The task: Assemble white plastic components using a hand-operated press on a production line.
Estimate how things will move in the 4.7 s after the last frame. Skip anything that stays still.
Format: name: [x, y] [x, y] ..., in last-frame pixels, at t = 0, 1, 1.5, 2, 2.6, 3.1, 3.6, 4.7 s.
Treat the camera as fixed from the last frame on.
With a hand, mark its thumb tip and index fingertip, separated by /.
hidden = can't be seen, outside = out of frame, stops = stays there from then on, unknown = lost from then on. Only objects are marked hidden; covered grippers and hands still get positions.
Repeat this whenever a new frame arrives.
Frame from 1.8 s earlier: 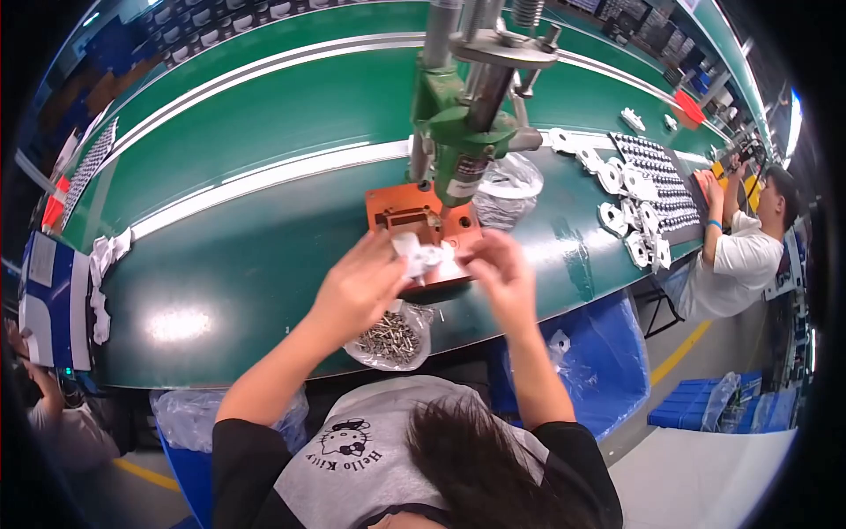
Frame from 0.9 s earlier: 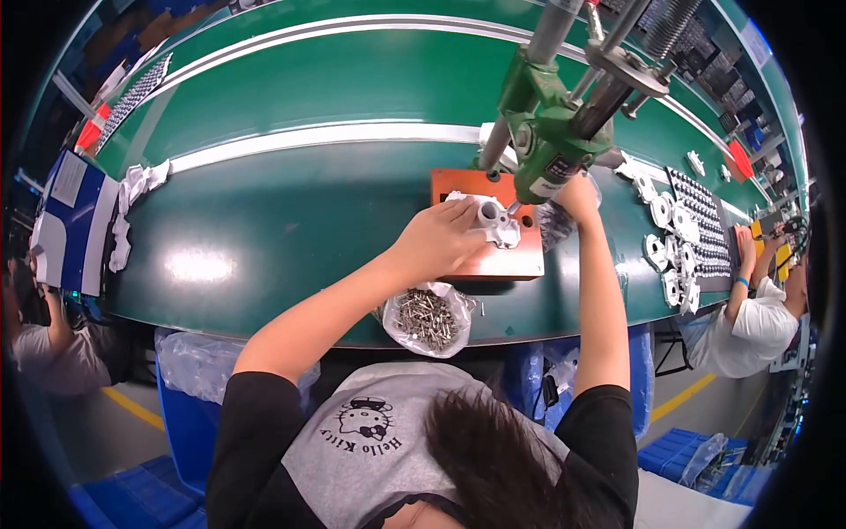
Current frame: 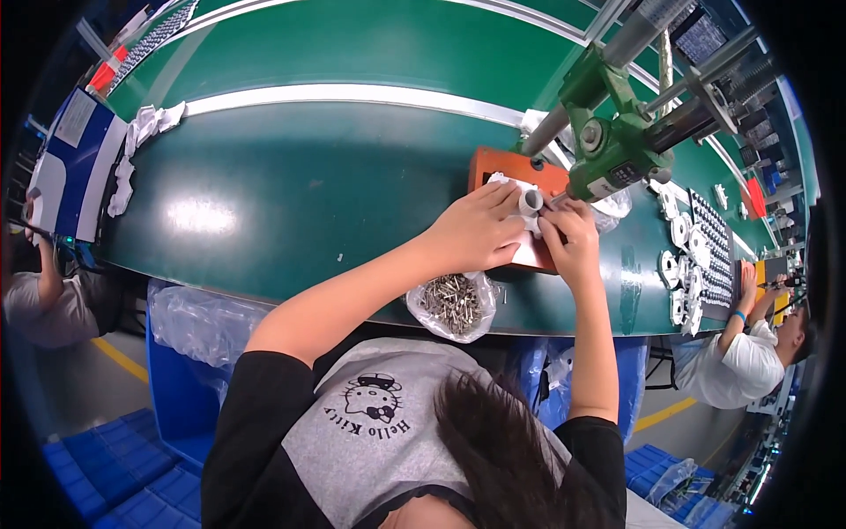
white plastic housing assembly: [526, 205] [528, 208] [529, 208] [528, 207] [528, 205] [534, 207] [525, 200] [386, 43]
metal press lever with red knob: [665, 63] [665, 63] [665, 63] [665, 63] [665, 63] [665, 63] [698, 236] [678, 53]
small black roller: [559, 205] [541, 209] [541, 209] [541, 209] [541, 209] [541, 209] [541, 209] hidden
left hand: [517, 243]/[524, 220] [510, 227]/[515, 217] [511, 229]/[518, 220] [511, 228]/[519, 218] [512, 229]/[521, 217] [520, 234]/[527, 225] [520, 233]/[527, 225] [402, 88]/[384, 65]
right hand: [546, 222]/[546, 214] [478, 275]/[478, 269] [559, 211]/[557, 207] [557, 211]/[558, 213] [549, 229]/[549, 212] [703, 99]/[703, 73] [763, 345]/[764, 338] [651, 214]/[658, 212]

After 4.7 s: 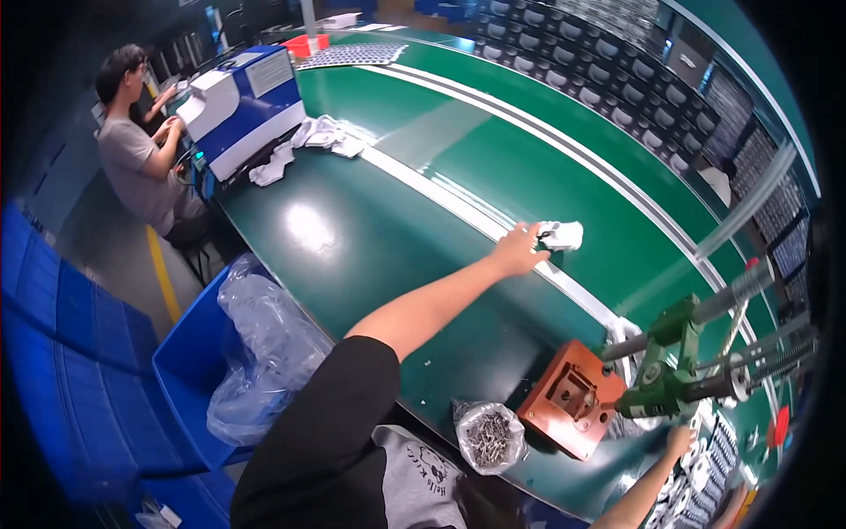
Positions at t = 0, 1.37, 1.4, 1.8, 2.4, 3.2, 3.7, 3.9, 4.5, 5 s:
white plastic housing assembly: [560, 235] [653, 303] stops
white plastic housing with tube: hidden [400, 253] [419, 265] [541, 413] [561, 388] [583, 394] stops
white plastic cover plate: hidden [599, 475] [592, 470] [558, 423] [566, 407] hidden hidden hidden hidden hidden
left hand: [541, 252]/[537, 224] [361, 241]/[362, 230] [390, 259]/[394, 243] [515, 424]/[530, 407] [534, 414]/[546, 389] [562, 414]/[579, 402] [563, 417]/[578, 403] [561, 417]/[576, 403] [565, 410]/[578, 400] [566, 409]/[574, 400]
right hand: [678, 431]/[685, 431] [603, 508]/[612, 442] [593, 506]/[599, 438] [532, 464]/[559, 413] [521, 423]/[582, 403] [646, 398]/[648, 395] [609, 404]/[611, 400] [594, 408]/[599, 406] [587, 425]/[593, 416] [501, 439]/[504, 430]

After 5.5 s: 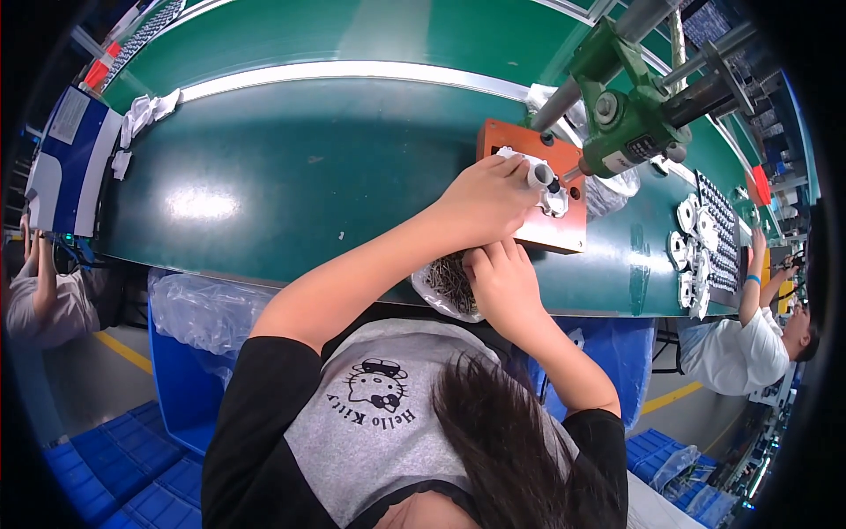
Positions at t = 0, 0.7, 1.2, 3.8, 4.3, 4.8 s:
white plastic housing with tube: [539, 179] [540, 181] [542, 183] [518, 179] [482, 20] [482, 20]
left hand: [523, 205]/[532, 191] [521, 208]/[530, 193] [520, 208]/[531, 193] [515, 168]/[510, 152] [319, 68]/[295, 44] [132, 123]/[116, 127]
right hand: [475, 270]/[472, 258] [572, 189]/[576, 169] [564, 184]/[566, 168] [644, 117]/[646, 99] [637, 165]/[647, 163] [639, 234]/[660, 236]

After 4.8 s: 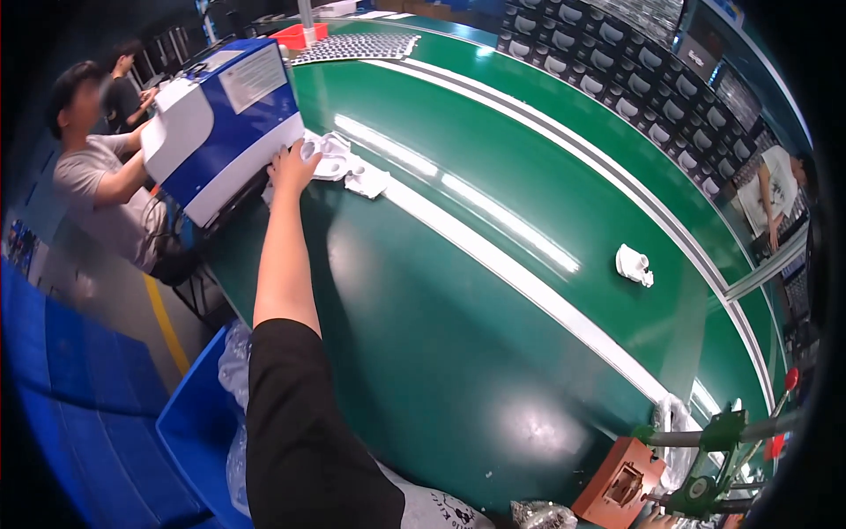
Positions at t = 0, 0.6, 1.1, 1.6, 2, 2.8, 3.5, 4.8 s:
white plastic housing with tube: hidden [285, 190] [416, 269] [558, 436] outside [632, 486] [624, 485] [624, 485]
white plastic housing with tube: [326, 161] [366, 382] stops
left hand: [318, 156]/[297, 140] [311, 151]/[304, 137] [421, 269]/[424, 255] [544, 421]/[549, 394] outside [609, 485]/[625, 482] [633, 439]/[644, 417] [588, 445]/[602, 418]
right hand: [655, 504]/[667, 508] [657, 515]/[668, 518] [653, 497]/[667, 495] outside/[670, 517] outside/[611, 511] outside/[640, 519] [549, 525]/[555, 520] [660, 417]/[668, 407]

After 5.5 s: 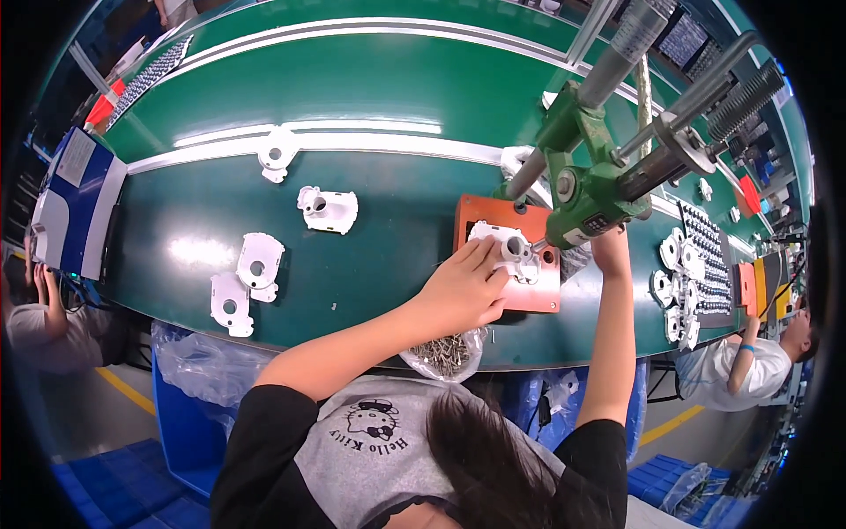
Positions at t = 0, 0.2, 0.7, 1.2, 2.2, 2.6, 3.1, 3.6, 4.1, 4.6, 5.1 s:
white plastic housing with tube: [509, 251] [516, 252] [512, 251] [515, 252] [514, 251] [513, 252] [508, 252] [516, 254] [522, 262] [543, 259] [456, 191]
metal press lever with red knob: [644, 90] [644, 90] [644, 90] [644, 90] [644, 90] [644, 90] [644, 92] [649, 313] [646, 317] [656, 175] [657, 88]
left hand: [501, 299]/[499, 271] [504, 300]/[503, 271] [503, 299]/[506, 270] [503, 299]/[506, 270] [505, 300]/[502, 271] [504, 301]/[501, 270] [505, 300]/[502, 274] [504, 299]/[507, 274] [511, 290]/[511, 242] [510, 253]/[523, 214] [453, 201]/[442, 159]
right hand: [590, 219]/[586, 204] [560, 254]/[556, 243] [541, 259]/[545, 254] [548, 262]/[546, 255] [543, 254]/[543, 222] [541, 254]/[539, 218] [664, 39]/[633, 39] [649, 436]/[635, 439] [627, 442]/[615, 440] [690, 81]/[676, 63] [639, 289]/[658, 288]

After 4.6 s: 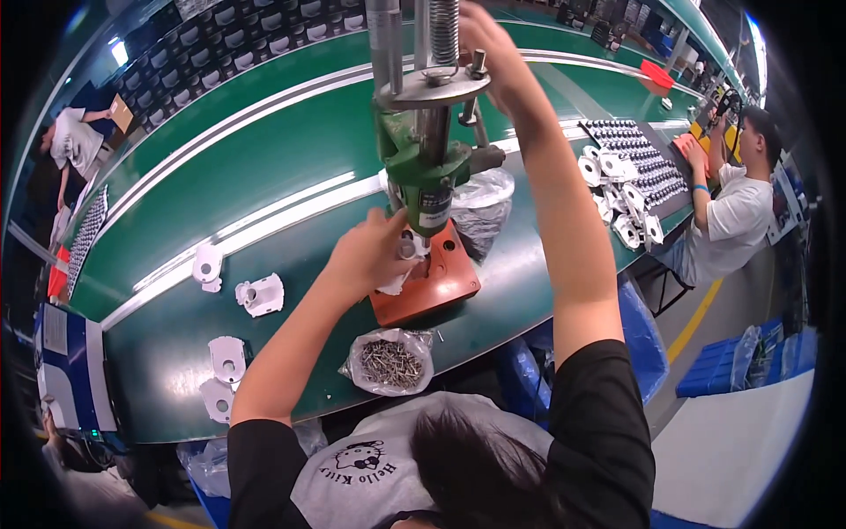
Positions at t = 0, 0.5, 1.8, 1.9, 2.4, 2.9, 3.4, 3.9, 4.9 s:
white plastic housing with tube: [403, 254] [299, 240] [251, 171] stops
white plastic housing with tube: [260, 295] [260, 295] [353, 287] [344, 294] [338, 318] [356, 318] [365, 326] [398, 269] [409, 258]
white plastic cover plate: hidden [600, 222] [386, 330] [387, 327] [366, 317] [376, 311] [385, 328] hidden hidden
metal press lever with red knob: [477, 119] [439, 45] stops
left hand: [410, 259]/[405, 221] [342, 243]/[320, 213] [355, 297]/[348, 278] [351, 293]/[345, 287] [348, 309]/[349, 312] [348, 299]/[360, 309] [359, 309]/[377, 307] [385, 297]/[388, 272] [415, 289]/[408, 277]
right hand: [464, 15]/[455, 8] [576, 219]/[593, 206] [395, 359]/[381, 299] [394, 356]/[382, 292] [370, 352]/[371, 283] [379, 345]/[380, 278] [378, 364]/[384, 280] [481, 241]/[481, 212] [458, 214]/[455, 206]

